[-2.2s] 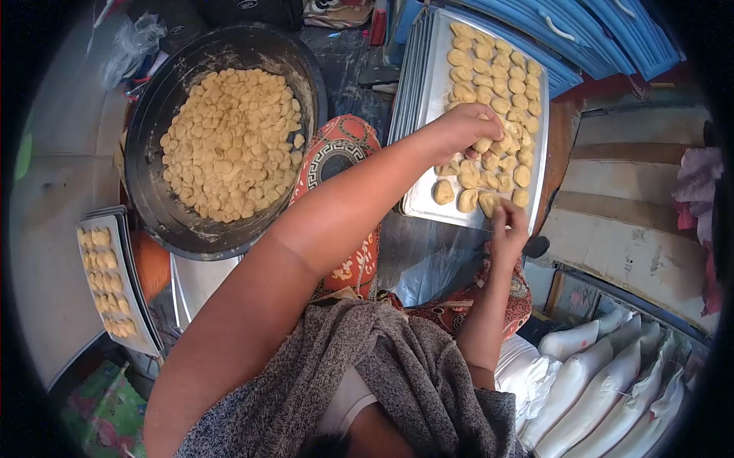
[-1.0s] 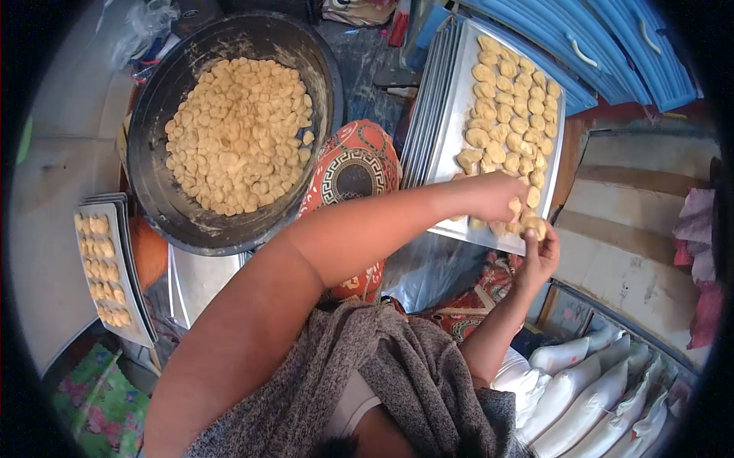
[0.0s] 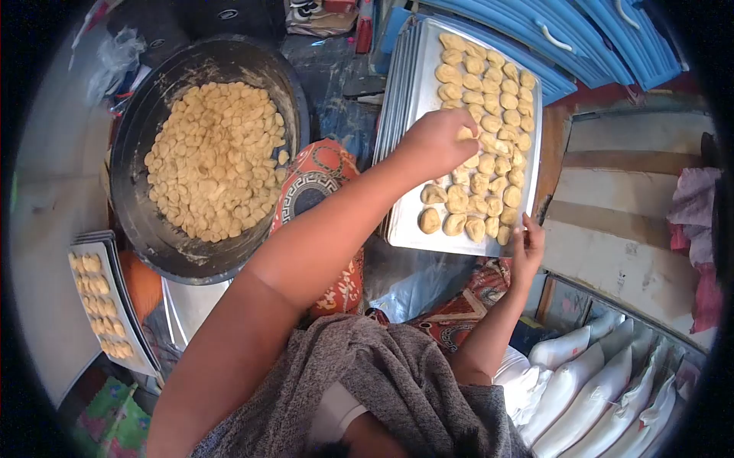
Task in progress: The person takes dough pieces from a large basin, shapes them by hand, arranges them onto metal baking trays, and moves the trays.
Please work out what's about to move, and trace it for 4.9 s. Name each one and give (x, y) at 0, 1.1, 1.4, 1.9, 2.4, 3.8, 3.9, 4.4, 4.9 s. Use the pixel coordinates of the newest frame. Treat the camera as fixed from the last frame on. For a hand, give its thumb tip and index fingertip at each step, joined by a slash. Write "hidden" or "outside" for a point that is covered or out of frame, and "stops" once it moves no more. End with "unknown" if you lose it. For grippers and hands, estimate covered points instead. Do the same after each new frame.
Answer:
metal baking tray: (193, 307) (193, 307) (193, 307) (193, 307) (193, 307) (188, 327) (186, 333) (202, 380) (216, 415)
dough piece: (466, 134) (472, 129) (444, 87) hidden hidden hidden hidden hidden hidden
left hand: (477, 149)/(471, 137) (485, 139)/(476, 132) (454, 99)/(450, 82) (203, 261)/(185, 253) (243, 298)/(224, 287) (238, 306)/(230, 295) (232, 317)/(226, 308) (247, 368)/(245, 362) (208, 407)/(208, 401)
right hand: (517, 229)/(526, 216) (530, 127)/(534, 113) (462, 121)/(475, 99) (289, 360)/(268, 343) outside/(210, 452) (241, 273)/(236, 257) (245, 260)/(240, 242) (254, 255)/(245, 233) (257, 274)/(245, 245)

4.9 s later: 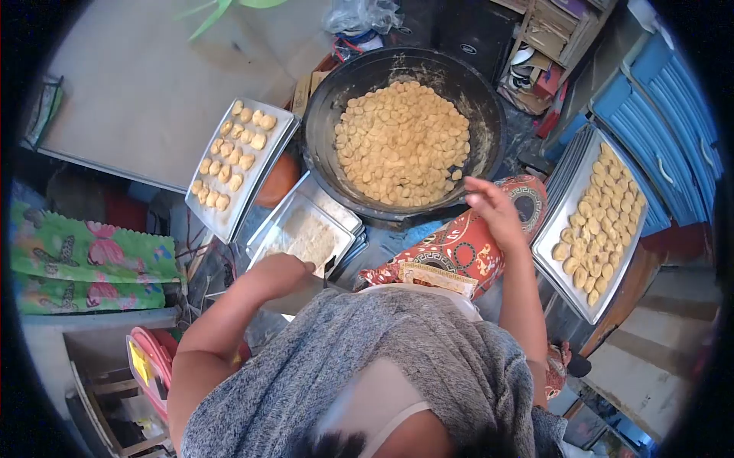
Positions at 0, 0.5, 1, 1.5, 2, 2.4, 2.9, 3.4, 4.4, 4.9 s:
metal baking tray: (289, 298) (340, 142) (551, 130) (557, 156) (570, 170) (576, 186) (611, 225) (612, 248) (597, 226) (594, 213)
left hand: (304, 278)/(304, 277) (265, 81)/(308, 37) (452, 171)/(452, 143) (441, 200)/(453, 195) (452, 201)/(464, 191) (463, 203)/(477, 190) (536, 226)/(541, 214) (596, 205)/(587, 207) (577, 187)/(576, 174) (576, 186)/(579, 166)
right hand: (470, 199)/(468, 180) (452, 191)/(453, 181) (628, 255)/(624, 224) (610, 275)/(613, 251) (604, 283)/(614, 263) (604, 289)/(605, 267) (627, 307)/(621, 295) (640, 307)/(636, 305) (624, 275)/(622, 276) (690, 188)/(706, 193)

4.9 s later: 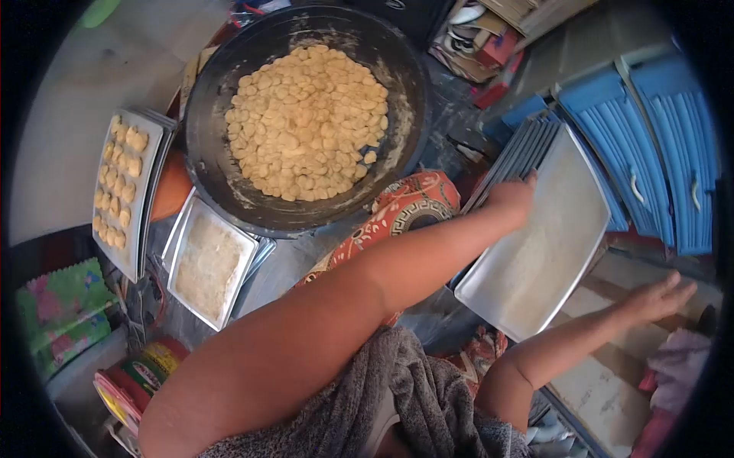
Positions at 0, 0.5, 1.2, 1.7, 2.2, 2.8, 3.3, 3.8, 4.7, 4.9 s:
metal baking tray: (539, 238) (556, 194) stops
left hand: (520, 202)/(528, 173) (525, 191)/(530, 153) (301, 134)/(274, 128) (308, 129)/(284, 120) (353, 126)/(346, 104) (313, 148)/(294, 140) (312, 154)/(291, 152) (333, 154)/(309, 159) (315, 172)/(325, 183) (318, 158)/(332, 168)
right hand: (673, 264)/(690, 272) (569, 178)/(586, 181) (342, 157)/(350, 154) (351, 158)/(359, 154) (355, 161)/(364, 159) (363, 160)/(372, 151) (364, 158)/(377, 150) (354, 164)/(365, 163) (354, 140)/(356, 147) (353, 136)/(354, 143)

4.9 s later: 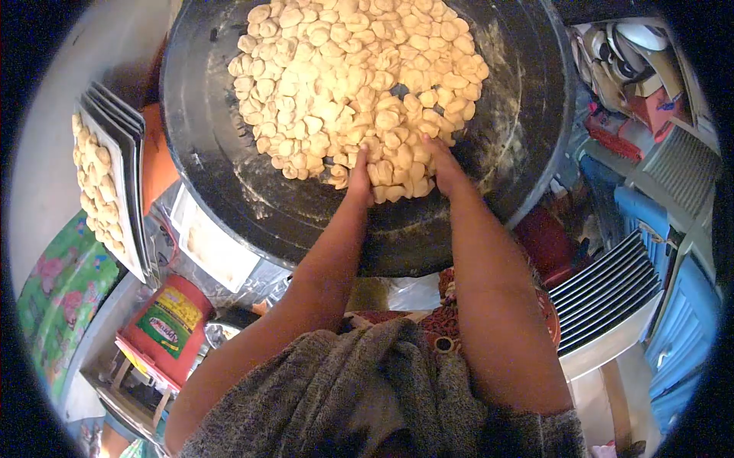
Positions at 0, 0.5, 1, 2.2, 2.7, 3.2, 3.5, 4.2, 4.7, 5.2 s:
handful of dough pieces: (399, 167) (403, 170) (409, 183) (582, 387) (565, 369) (569, 359) stops
left hand: (364, 144)/(382, 149) (379, 141)/(404, 148) (388, 149)/(412, 150) (606, 392)/(603, 367) (590, 372)/(598, 357) (607, 360)/(619, 351) (627, 355)/(643, 341) (527, 121)/(524, 116) (530, 106)/(525, 103) (509, 109)/(504, 109)
right hand: (423, 135)/(420, 131) (405, 143)/(419, 135) (396, 164)/(412, 146) (609, 387)/(615, 369) (596, 361)/(603, 351) (600, 367)/(609, 359) (587, 356)/(606, 346) (563, 393)/(577, 390) (583, 388)/(594, 385) (595, 377)/(608, 374)

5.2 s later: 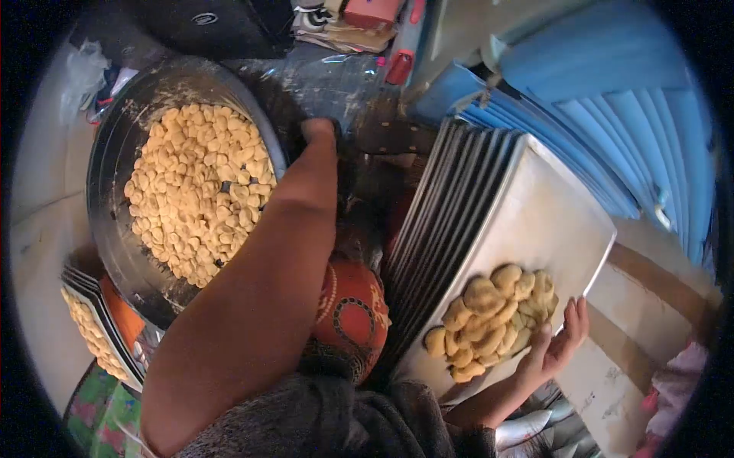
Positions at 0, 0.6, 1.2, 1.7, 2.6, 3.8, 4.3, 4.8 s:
dough piece: hidden (541, 211) (557, 216) (561, 211) (559, 209) (559, 210) (561, 211) (563, 202)
dough piece: hidden (569, 241) (578, 225) (584, 235) (584, 235) (584, 235) (582, 230) (582, 226)
dough piece: hidden (548, 274) (548, 274) (596, 255) (585, 233) (596, 242) stops
dough piece: hidden (545, 328) (545, 328) (545, 328) (545, 328) (604, 254) (607, 255) (610, 256)
left hand: (334, 128)/(332, 130) (534, 226)/(555, 197) (550, 218)/(558, 197) (552, 217)/(561, 197) (550, 218)/(559, 196) (549, 222)/(561, 197) (550, 224)/(567, 184) (540, 202)/(561, 172)
right hand: (548, 323)/(573, 305) (565, 244)/(568, 227) (583, 221)/(588, 210) (600, 254)/(604, 246) (564, 245)/(591, 214) (584, 246)/(613, 222) (569, 237)/(590, 211) (560, 218)/(577, 197)

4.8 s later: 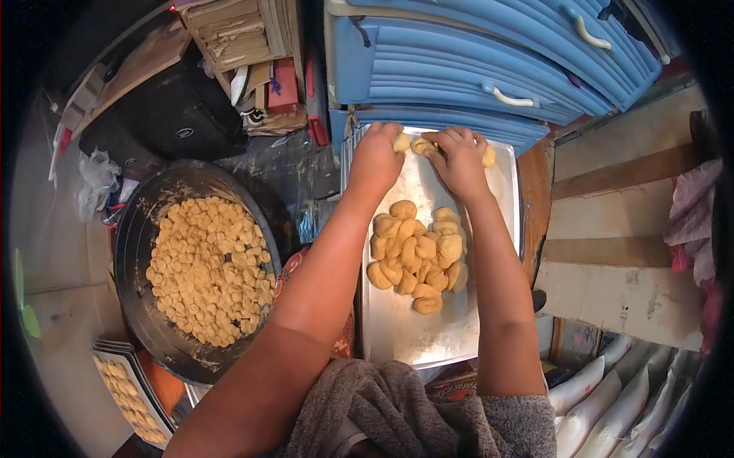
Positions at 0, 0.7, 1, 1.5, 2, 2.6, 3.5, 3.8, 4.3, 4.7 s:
dough piece: hidden (446, 215) (446, 215) (442, 217) (424, 179) (424, 179) (429, 176) hidden hidden hidden
dough piece: hidden hidden hidden hidden hidden (448, 226) (460, 228) (471, 174) stops
dough piece: hidden hidden hidden (449, 247) (449, 247) (449, 247) (449, 247) (449, 247) (449, 246) (498, 178)
left hand: (400, 153)/(400, 128) (403, 148)/(398, 134) (401, 150)/(396, 134) (406, 152)/(400, 140) (402, 178)/(398, 163) (405, 190)/(400, 170) (425, 184)/(427, 172) (447, 203)/(459, 191) (437, 197)/(444, 188) (438, 184)/(440, 178)
right hand: (428, 157)/(428, 136) (469, 172)/(476, 143) (478, 166)/(488, 142) (437, 225)/(436, 204) (451, 197)/(455, 182) (437, 189)/(447, 167) (466, 239)/(456, 222) (480, 178)/(483, 171) (451, 248)/(446, 224) (489, 182)/(495, 173)

